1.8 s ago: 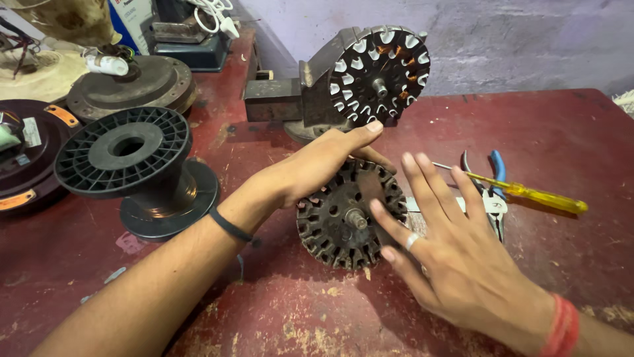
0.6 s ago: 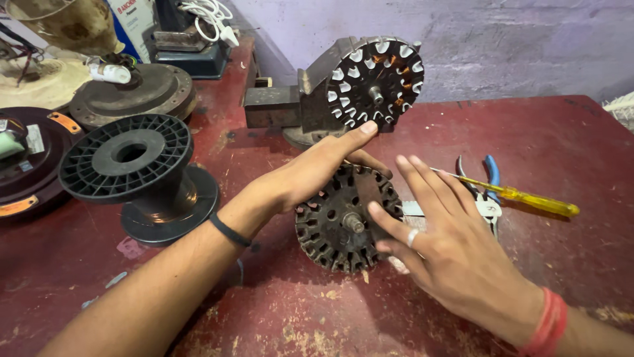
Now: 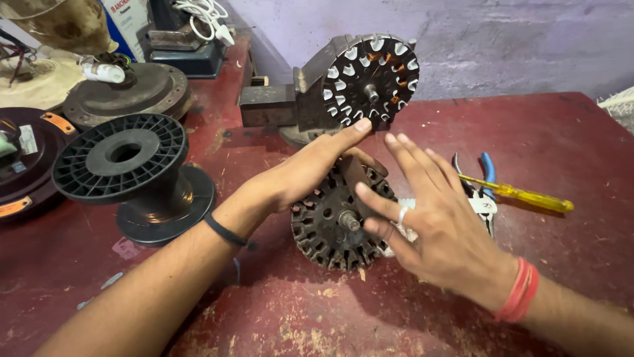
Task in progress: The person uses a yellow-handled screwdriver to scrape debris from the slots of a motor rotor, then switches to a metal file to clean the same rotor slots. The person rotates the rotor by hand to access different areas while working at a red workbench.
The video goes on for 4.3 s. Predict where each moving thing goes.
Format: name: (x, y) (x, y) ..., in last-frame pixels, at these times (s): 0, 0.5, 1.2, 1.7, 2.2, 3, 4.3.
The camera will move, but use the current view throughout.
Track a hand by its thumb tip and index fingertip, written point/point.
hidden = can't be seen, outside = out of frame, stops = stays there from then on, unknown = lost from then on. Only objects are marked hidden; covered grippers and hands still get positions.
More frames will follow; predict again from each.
rusty flat metal file: (363, 194) (383, 232) (377, 219) (381, 239) (382, 210) (373, 203) (444, 250)
left hand: (362, 121)/(378, 171) (361, 123)/(378, 171) (361, 121)/(378, 163) (357, 119)/(374, 169) (359, 122)/(370, 167) (359, 121)/(380, 149) (371, 150)/(376, 179)
right hand: (369, 228)/(355, 192) (377, 228)/(376, 196) (369, 240)/(356, 199) (370, 246)/(361, 206) (403, 230)/(345, 208) (396, 216)/(338, 209) (471, 174)/(467, 161)

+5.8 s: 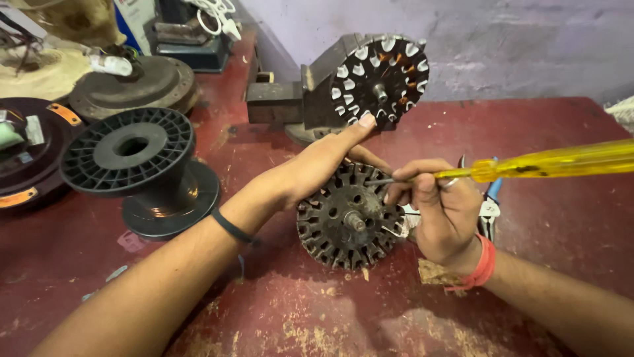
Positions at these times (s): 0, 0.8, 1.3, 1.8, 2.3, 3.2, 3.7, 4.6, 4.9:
yellow-handled screwdriver: (487, 171) (471, 183) (455, 166) (453, 158) (449, 160) (446, 173) (448, 172) (445, 159) (449, 156)
left hand: (366, 118)/(385, 173) (371, 130)/(385, 175) stops
right hand: (425, 182)/(403, 176) (381, 196)/(392, 191) (377, 194)/(383, 192) (379, 196)/(384, 192) (375, 195)/(380, 191) (380, 200)/(380, 198) (379, 198)/(383, 196) (387, 197)/(381, 192) (382, 191)/(382, 189)

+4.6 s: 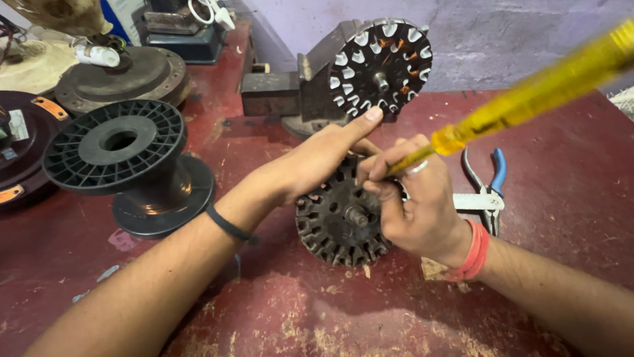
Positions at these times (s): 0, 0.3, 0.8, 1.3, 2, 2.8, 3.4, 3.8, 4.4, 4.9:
yellow-handled screwdriver: (450, 140) (455, 136) (453, 138) (457, 147) (447, 162) (442, 177) (444, 179) (436, 175) (403, 153) (375, 144)
right hand: (388, 183)/(382, 176) (383, 176)/(383, 174) (381, 180)/(383, 177) (384, 182)/(383, 181) (383, 188)/(382, 188) (386, 192)/(378, 191) (388, 195)/(380, 197) (382, 192)/(378, 195) (388, 195)/(371, 188) (385, 193)/(367, 188)

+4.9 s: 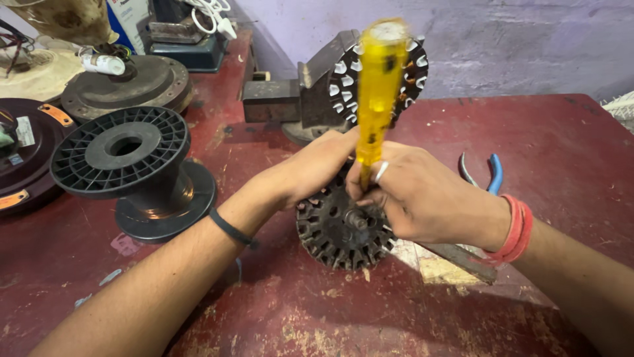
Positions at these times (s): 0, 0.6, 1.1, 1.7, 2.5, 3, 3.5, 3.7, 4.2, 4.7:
yellow-handled screwdriver: (369, 149) (383, 145) (362, 149) (386, 157) (373, 155) (369, 152) (452, 90) (561, 95) (503, 116) (491, 117)
left hand: (365, 124)/(382, 165) (371, 121)/(370, 179) (369, 124)/(377, 172) (367, 122)/(385, 164) (366, 124)/(369, 173) (364, 127)/(376, 168) (371, 118)/(384, 170) (370, 117)/(384, 172) (360, 106)/(387, 166) (366, 110)/(386, 170)
right hand: (381, 196)/(362, 191) (379, 191)/(362, 186) (376, 196)/(360, 192) (376, 187)/(358, 187) (383, 195)/(360, 193) (382, 196)/(359, 193) (386, 154)/(387, 158) (454, 103)/(469, 103) (420, 140)/(431, 138) (412, 144)/(422, 139)

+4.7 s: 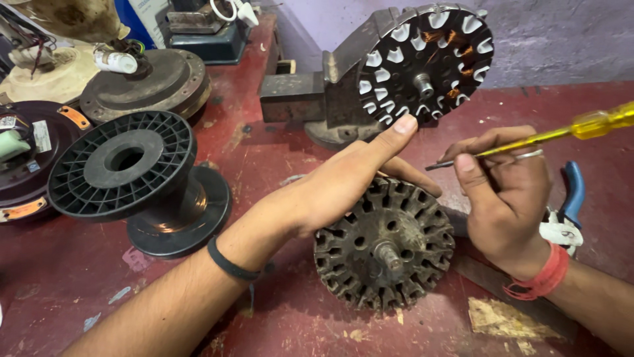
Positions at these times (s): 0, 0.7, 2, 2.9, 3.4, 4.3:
yellow-handled screwdriver: (590, 125) (607, 135) (599, 204) (566, 168) (553, 168) (555, 166)
bare slotted motor rotor: (384, 245) (398, 256) (390, 244) stops
left hand: (406, 119)/(430, 192) (371, 149)/(388, 144) (379, 247)/(374, 169) (371, 249)/(373, 175) stops
right hand: (465, 157)/(480, 150) (486, 165)/(493, 152) (426, 211)/(460, 199) (421, 204)/(441, 197) (417, 210)/(438, 203) (426, 215)/(433, 205)

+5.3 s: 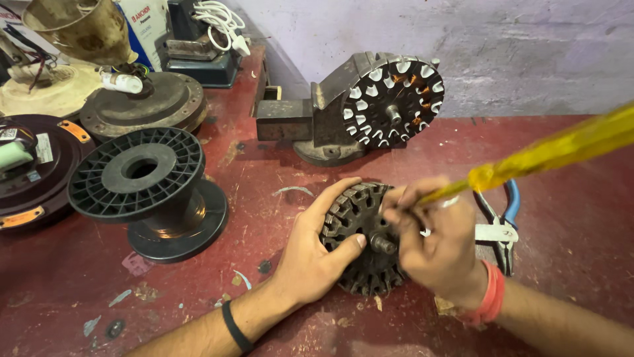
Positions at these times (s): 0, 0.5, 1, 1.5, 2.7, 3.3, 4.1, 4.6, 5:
yellow-handled screwdriver: (485, 178) (491, 173) (504, 170) (504, 167) (450, 153) (452, 162) (521, 227) (511, 215) (540, 221)
right hand: (396, 213)/(405, 206) (399, 216)/(408, 207) (404, 208)/(412, 201) (402, 212)/(413, 202) (394, 214)/(389, 201) (394, 212)/(393, 202) (416, 234)/(424, 231) (411, 229)/(419, 223) (444, 211)/(450, 203)

